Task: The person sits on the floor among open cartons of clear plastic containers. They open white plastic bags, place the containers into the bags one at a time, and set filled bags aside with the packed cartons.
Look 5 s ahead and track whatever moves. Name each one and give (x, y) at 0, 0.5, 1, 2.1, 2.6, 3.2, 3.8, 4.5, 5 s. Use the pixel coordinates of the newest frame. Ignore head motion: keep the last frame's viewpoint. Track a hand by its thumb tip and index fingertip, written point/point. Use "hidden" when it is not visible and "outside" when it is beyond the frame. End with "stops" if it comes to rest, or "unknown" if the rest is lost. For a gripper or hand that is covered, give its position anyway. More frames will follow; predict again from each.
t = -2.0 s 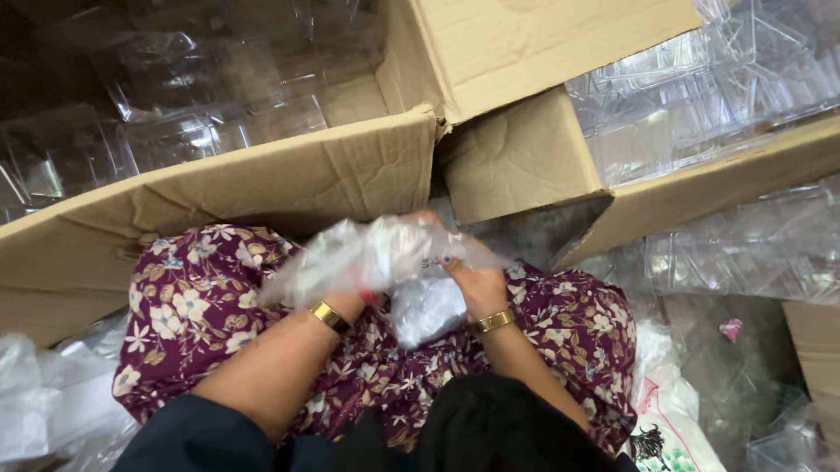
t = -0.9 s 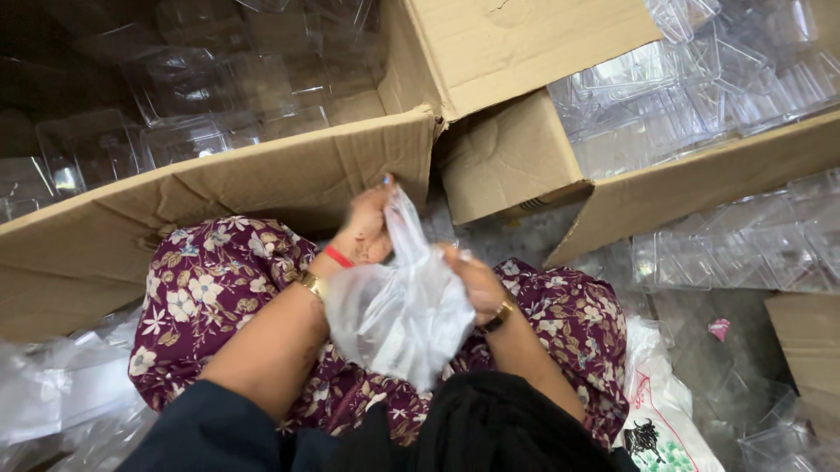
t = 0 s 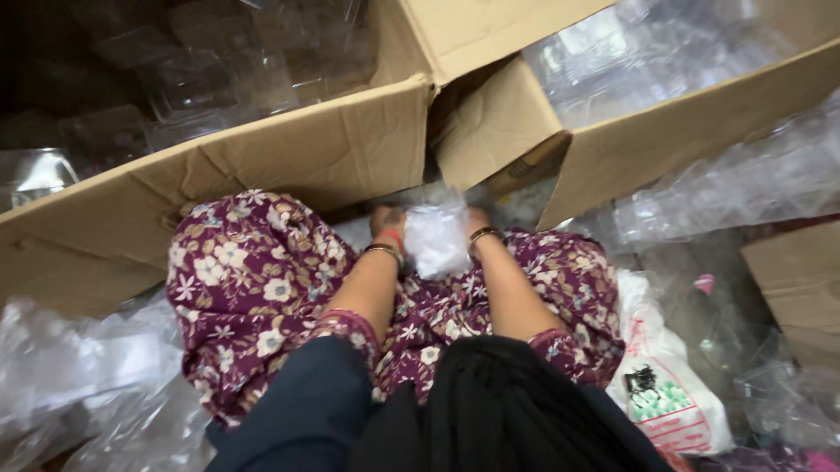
bundle of white plastic bags: (437, 245) (510, 321) (528, 326) (501, 293) (490, 304) (618, 341) outside outside (640, 387)
stack of clear plastic containers: (702, 203) (702, 203) (702, 203) (702, 203) (702, 203) (702, 203) (831, 166) outside (573, 208)
translucent plastic bag: (436, 226) (515, 299) (515, 302) outside hidden hidden hidden hidden hidden
left hand: (402, 191)/(399, 191) (496, 254)/(502, 249) (489, 250)/(494, 252) (88, 444)/(89, 446) (204, 292)/(188, 277) (611, 273)/(617, 209) (690, 249)/(675, 181) (685, 230)/(674, 166) (474, 291)/(431, 233)
right hand: (450, 209)/(448, 210) (560, 280)/(556, 272) (560, 293)/(562, 269) (522, 264)/(536, 233) (515, 287)/(517, 289) (737, 335)/(750, 316) outside outside (692, 342)/(685, 265)

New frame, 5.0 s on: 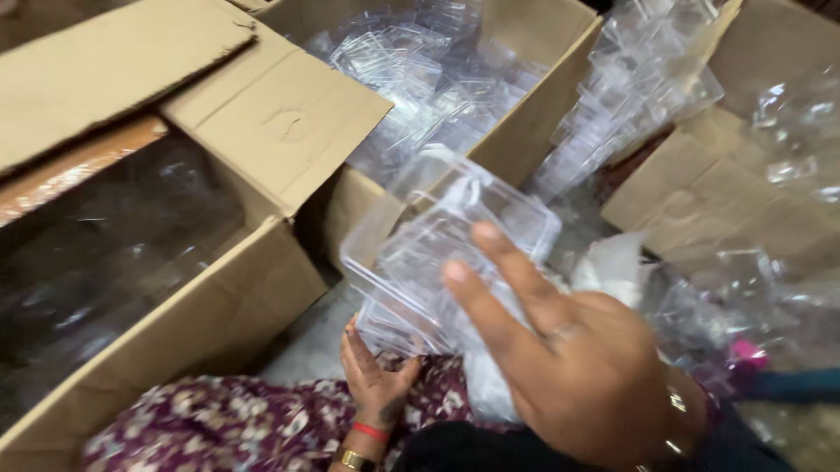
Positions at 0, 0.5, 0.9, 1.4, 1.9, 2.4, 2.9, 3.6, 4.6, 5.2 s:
bundle of white plastic bags: (492, 383) (448, 303) (436, 343) (447, 363) (449, 392) (482, 371) (396, 290) (435, 307) (396, 383) (431, 381)
stack of clear plastic containers: (440, 256) (400, 228) (386, 246) (355, 283) stops
translucent plastic bag: hidden hidden hidden hidden (439, 358) (429, 356) (381, 273) (416, 299) outside outside
left hand: (416, 355)/(349, 328) (394, 328)/(334, 293) (369, 309)/(318, 289) (322, 345)/(283, 312) (409, 363)/(408, 359) (299, 336)/(316, 350) (326, 267)/(315, 257) (353, 258)/(349, 243) outside (392, 351)/(390, 352)
right hand: (517, 329)/(469, 286) (435, 227)/(395, 189) (423, 278)/(385, 240) (471, 302)/(458, 278) (459, 344)/(453, 342) (488, 315)/(487, 324) (409, 221)/(384, 200) (453, 249)/(437, 246) (451, 329)/(436, 309) (439, 324)/(429, 319)

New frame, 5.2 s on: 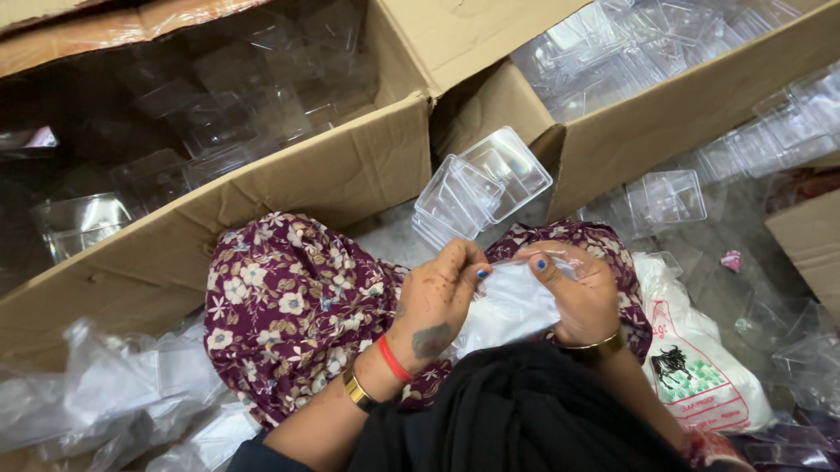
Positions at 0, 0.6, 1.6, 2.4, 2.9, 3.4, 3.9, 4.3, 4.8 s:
bundle of white plastic bags: (509, 309) (526, 316) (498, 232) (515, 288) (474, 303) (492, 306) (497, 301) (518, 303) (481, 222)
translucent plastic bag: (512, 279) (502, 275) (484, 239) outside (111, 384) stops
translucent plastic bag: hidden hidden hidden hidden hidden (486, 272) (497, 265) (463, 265) (464, 225)
left hand: (485, 266)/(481, 267) (423, 208)/(428, 217) (434, 182)/(436, 169) (72, 318)/(59, 325) (318, 319)/(313, 281) (477, 267)/(468, 259) (481, 261)/(476, 260) (397, 203)/(409, 214) (419, 217)/(409, 213)
right hand: (537, 261)/(527, 253) (553, 269)/(550, 256) (504, 199)/(503, 190) (570, 256)/(565, 257) (529, 261)/(500, 253) (521, 253)/(516, 244) (531, 247)/(521, 247) (541, 251)/(547, 266) (469, 152)/(470, 147)

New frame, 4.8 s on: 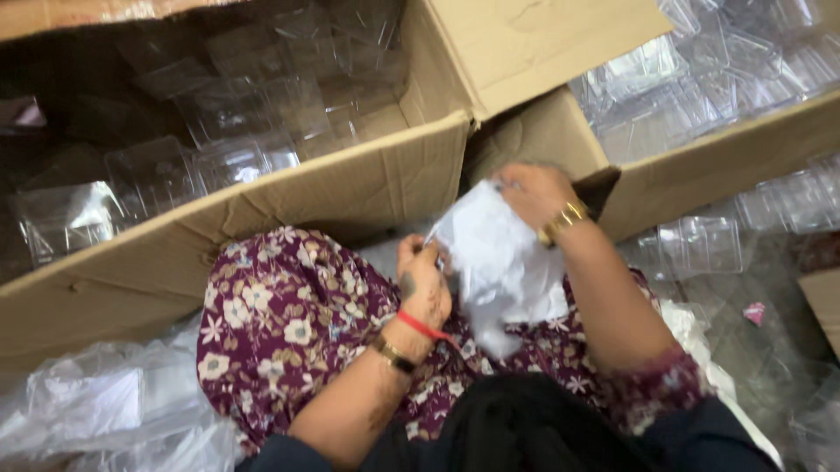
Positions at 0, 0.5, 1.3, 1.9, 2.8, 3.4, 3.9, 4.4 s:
bundle of white plastic bags: (501, 256) (501, 296) (539, 330) (517, 359) (496, 268) (494, 285) (506, 305) (513, 256)
translucent plastic bag: (486, 262) (499, 271) (123, 383) (94, 399) (94, 399) (94, 399) (94, 399) hidden
translucent plastic bag: hidden hidden hidden (525, 313) (494, 280) (489, 265) (490, 282) (109, 396)
left hand: (433, 239)/(423, 233) (449, 232)/(455, 223) (140, 368)/(121, 345) (507, 301)/(501, 292) (434, 228)/(425, 223) (454, 221)/(452, 207) (453, 227)/(464, 229) (22, 376)/(34, 361)
right hand: (498, 180)/(498, 174) (517, 254)/(519, 235) (620, 313)/(629, 286) (572, 315)/(548, 285) (520, 206)/(528, 199) (519, 225)/(512, 207) (515, 239)/(521, 231) (553, 224)/(557, 217)

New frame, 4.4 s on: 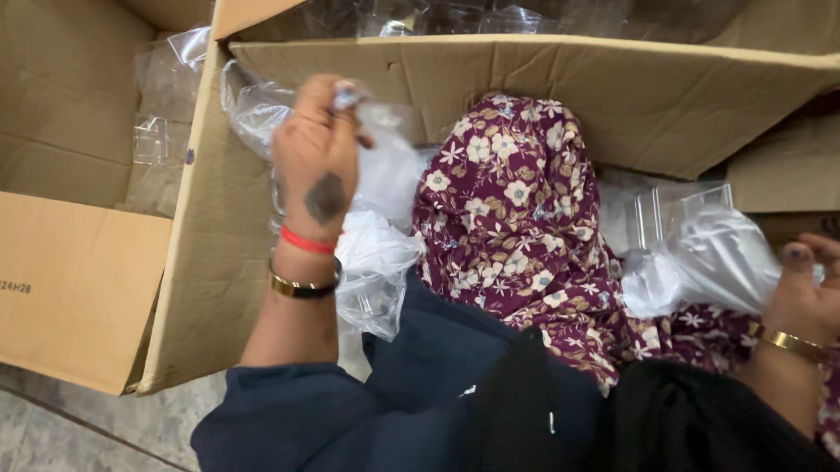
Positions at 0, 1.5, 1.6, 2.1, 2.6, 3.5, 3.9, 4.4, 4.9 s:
bundle of white plastic bags: (702, 266) (657, 274) (659, 275) (656, 272) (670, 275) (668, 287) (638, 287) (649, 286) (648, 276)
translucent plastic bag: (367, 157) (351, 153) (351, 153) (351, 153) (351, 153) hidden hidden hidden hidden
translucent plastic bag: hidden (705, 241) (709, 238) (684, 231) (691, 247) (564, 95) (358, 103) (404, 112) (404, 112)
left hand: (347, 103)/(356, 98) (677, 221)/(661, 233) (682, 215)/(684, 232) (629, 186)/(628, 173) (663, 189)/(665, 177) (519, 144)/(539, 129) (349, 151)/(341, 144) (690, 250)/(688, 239) (677, 205)/(667, 211)
right hand: (785, 257)/(793, 255) (766, 259)/(710, 253) (774, 263)/(726, 270) (711, 232)/(715, 236) (746, 225)/(751, 205) (728, 227)/(734, 224) (720, 224)/(724, 222) (774, 241)/(724, 235) (717, 230)/(706, 229)

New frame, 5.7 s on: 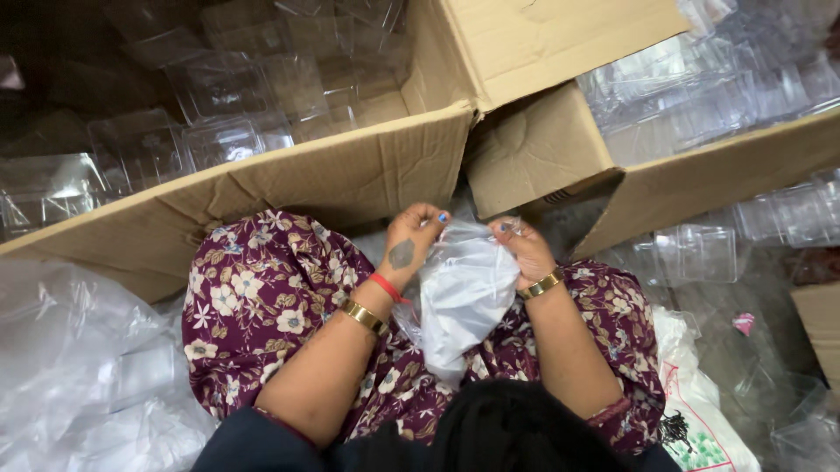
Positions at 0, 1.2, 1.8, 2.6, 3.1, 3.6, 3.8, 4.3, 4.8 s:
bundle of white plastic bags: (466, 288) (464, 280) (509, 338) (500, 310) (499, 311) (475, 342) (526, 332) (672, 336) (611, 343)
clear plastic container: (694, 254) (694, 254) (694, 254) (694, 254) (694, 254) (694, 254) (694, 254) (688, 253) (674, 269)
translucent plastic bag: (462, 256) (454, 246) (506, 311) (99, 375) (135, 286) hidden hidden hidden hidden
left hand: (446, 216)/(444, 224) (410, 213)/(410, 209) (486, 269)/(498, 264) (37, 320)/(70, 311) (173, 316)/(157, 308) (191, 279)/(145, 249) (392, 285)/(373, 249) (691, 244)/(641, 239) (687, 255)/(665, 214)
right hand: (499, 224)/(496, 226) (480, 212)/(477, 210) (549, 299)/(546, 291) (514, 280)/(512, 265) (509, 281)/(508, 267) (523, 277)/(522, 268) (611, 292)/(617, 273) (726, 264)/(744, 259) (672, 283)/(682, 290)

